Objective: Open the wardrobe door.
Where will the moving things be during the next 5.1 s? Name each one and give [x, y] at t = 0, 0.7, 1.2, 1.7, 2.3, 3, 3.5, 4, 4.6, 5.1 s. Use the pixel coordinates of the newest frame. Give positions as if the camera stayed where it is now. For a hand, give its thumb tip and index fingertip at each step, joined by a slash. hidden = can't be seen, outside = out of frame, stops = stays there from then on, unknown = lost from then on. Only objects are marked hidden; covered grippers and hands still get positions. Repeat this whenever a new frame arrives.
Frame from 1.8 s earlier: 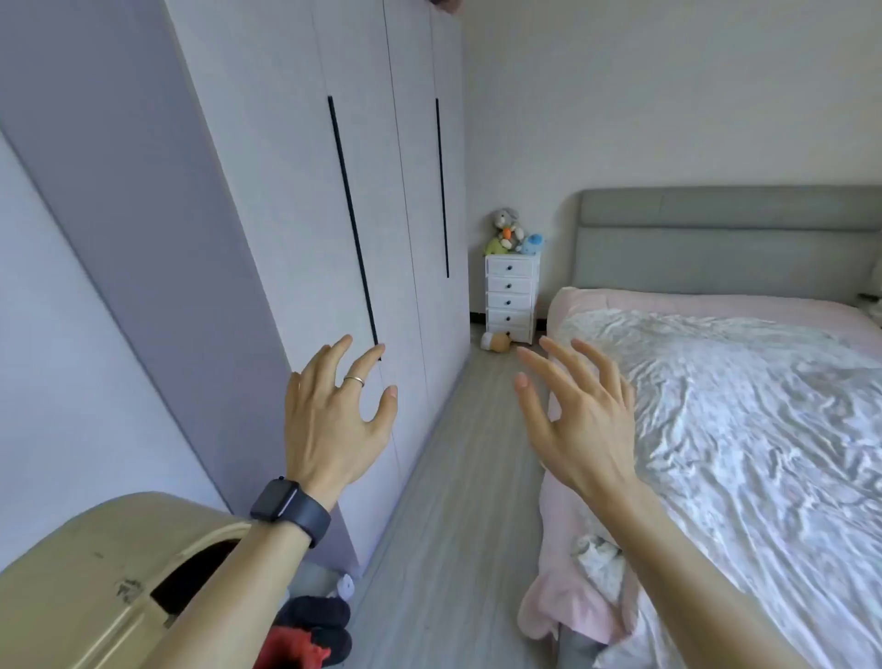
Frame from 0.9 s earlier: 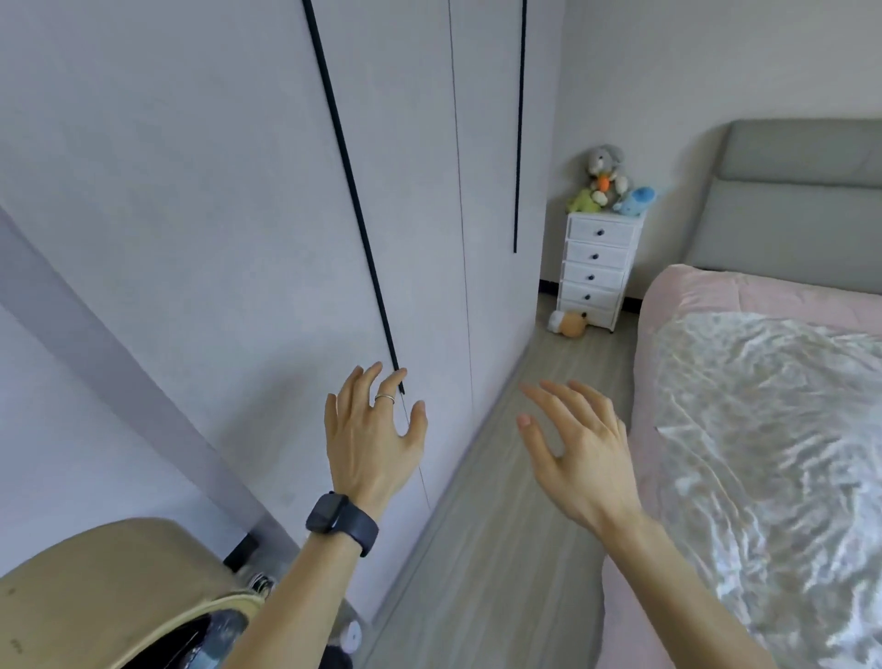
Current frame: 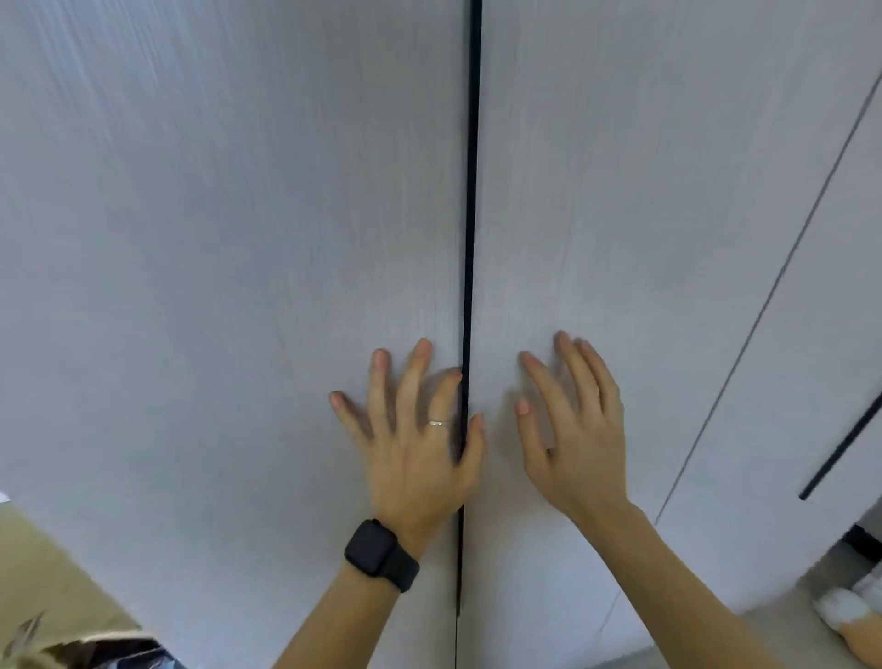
wardrobe door with long black handle: [248, 303] [208, 328] [202, 385] [197, 569] outside outside outside stops
plain wardrobe door without handle: [627, 276] [627, 276] [627, 276] [627, 276] [627, 276] [627, 276] [627, 276] [627, 276] [628, 285] [689, 358]
left hand: [469, 409]/[450, 371] [463, 401]/[446, 404] [502, 495]/[485, 487] outside unknown
right hand: [528, 394]/[533, 354] [507, 393]/[516, 347] [521, 429]/[528, 367] outside unknown

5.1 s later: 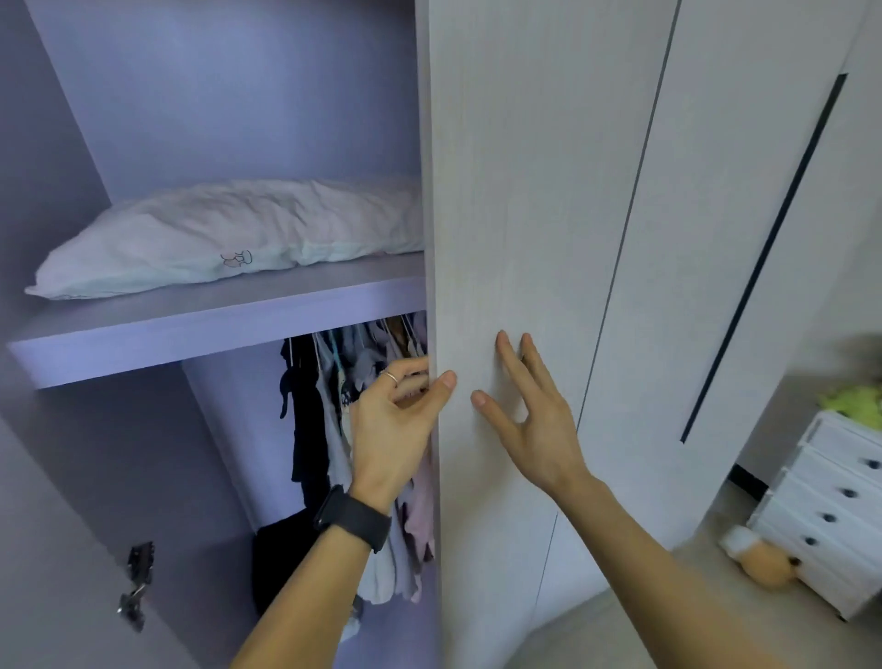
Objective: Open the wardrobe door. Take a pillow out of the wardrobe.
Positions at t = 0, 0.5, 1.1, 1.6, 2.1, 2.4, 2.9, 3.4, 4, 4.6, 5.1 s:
plain wardrobe door without handle: [524, 303] [636, 362] [731, 377] [766, 332] [776, 354] [776, 354] [776, 354] hidden hidden hidden hidden
pale pink pillow with strawberry patch: [255, 232] [255, 232] [255, 232] [255, 232] [255, 232] [255, 232] [255, 232] [255, 232] [307, 239] [327, 251] [409, 318]
left hand: [451, 378]/[439, 363] [550, 468]/[597, 429] [721, 549]/[749, 465] [735, 509]/[810, 446] [684, 496]/[711, 462] [506, 492]/[517, 456] [338, 371]/[326, 335] [281, 216]/[256, 191] [254, 178]/[216, 174] [271, 213]/[183, 221] [234, 268]/[141, 299]
right hand: [479, 395]/[504, 334] [567, 546]/[608, 485] [785, 571]/[850, 514] [881, 527]/outside [805, 577]/[818, 532] [595, 543]/[588, 508] [444, 346]/[432, 320] [357, 164]/[346, 144] [268, 166]/[275, 169] [267, 190]/[284, 178] [322, 203]/[352, 191]

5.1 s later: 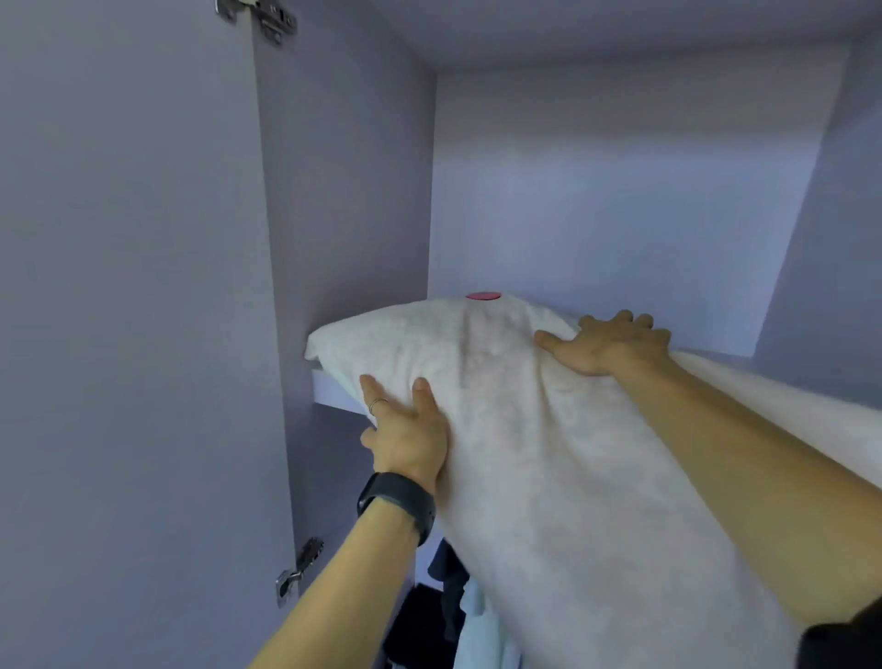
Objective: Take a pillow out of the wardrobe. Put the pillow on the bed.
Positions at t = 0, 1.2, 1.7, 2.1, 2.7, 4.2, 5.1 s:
pale pink pillow with strawberry patch: [593, 483] [325, 662] outside hidden hidden hidden hidden
left hand: [422, 375]/[361, 375] outside unknown
right hand: [538, 333]/[585, 323] [443, 656]/[510, 586] outside unknown

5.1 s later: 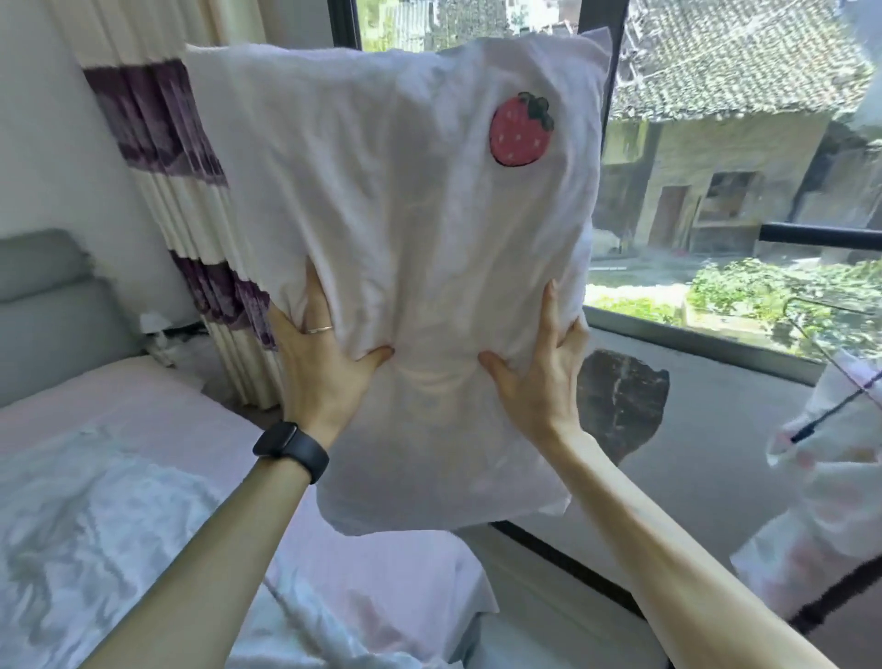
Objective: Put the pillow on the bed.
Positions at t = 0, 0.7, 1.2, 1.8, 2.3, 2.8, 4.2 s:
pale pink pillow with strawberry patch: [420, 290] [363, 227] [292, 247] [149, 242] [101, 267] [120, 329] [62, 386]
left hand: [400, 341]/[302, 256] [369, 266]/[312, 221] [316, 272]/[262, 238] [178, 262]/[110, 239] [123, 259]/[62, 232] [105, 302]/[40, 293] [29, 368]/outside
right hand: [480, 353]/[553, 281] [413, 261]/[441, 211] [352, 259]/[365, 212] [216, 248]/[220, 206] [153, 250]/[149, 219] [129, 290]/[114, 268] [36, 358]/[2, 352]

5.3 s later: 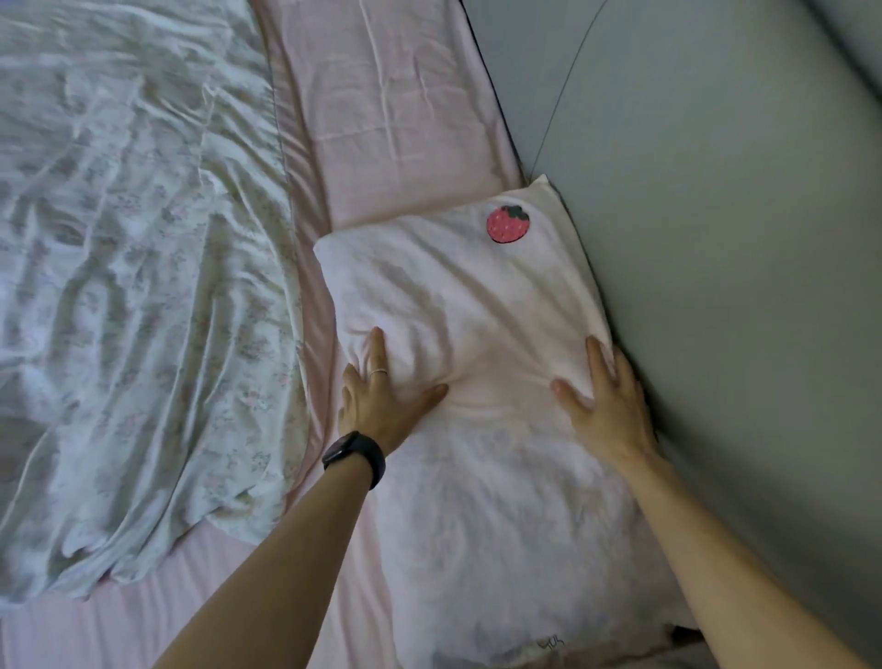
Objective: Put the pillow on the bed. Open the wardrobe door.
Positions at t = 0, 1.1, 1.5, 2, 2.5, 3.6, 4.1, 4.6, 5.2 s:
pale pink pillow with strawberry patch: [496, 428] [484, 406] stops
left hand: [450, 382]/[376, 329] [506, 597]/[490, 508] [450, 350]/[432, 302] [428, 288]/[405, 243] [339, 383]/[331, 328] unknown
right hand: [556, 384]/[592, 343] [552, 561]/[627, 516] [497, 362]/[520, 321] [486, 276]/[510, 236] [378, 431]/[411, 374] unknown

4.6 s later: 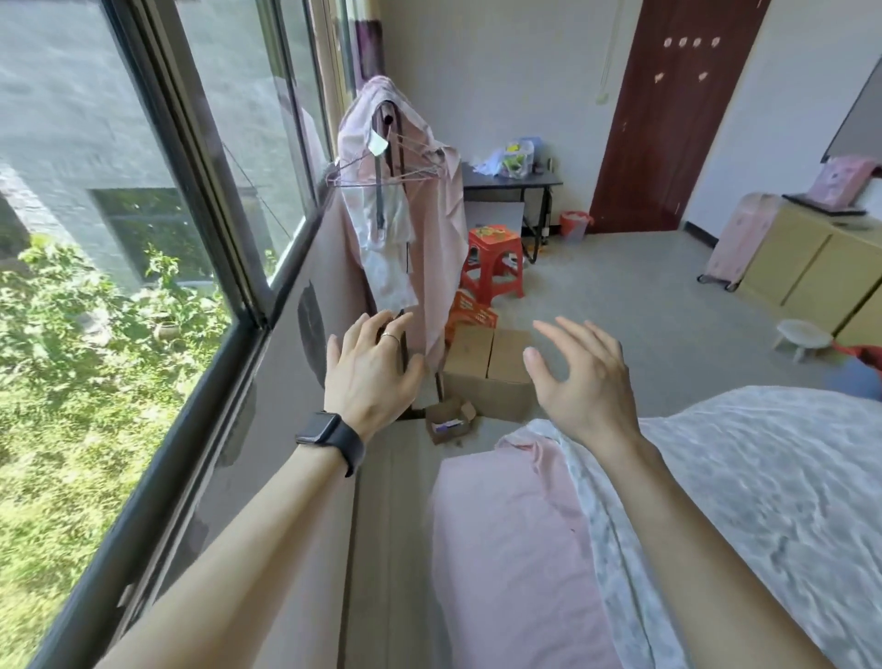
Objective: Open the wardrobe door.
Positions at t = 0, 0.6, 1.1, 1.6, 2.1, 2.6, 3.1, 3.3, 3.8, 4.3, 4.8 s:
left hand: [417, 354]/[406, 313] [404, 244]/[401, 220] [464, 212]/[467, 195] [558, 192]/[566, 179] [659, 168]/[670, 157] [788, 152]/[806, 140] [864, 168]/outside outside outside outside outside
right hand: [532, 353]/[537, 326] [475, 243]/[482, 231] [516, 221]/[527, 221] [593, 207]/[606, 203] [696, 170]/[713, 172] [822, 154]/[846, 156] outside outside outside outside outside

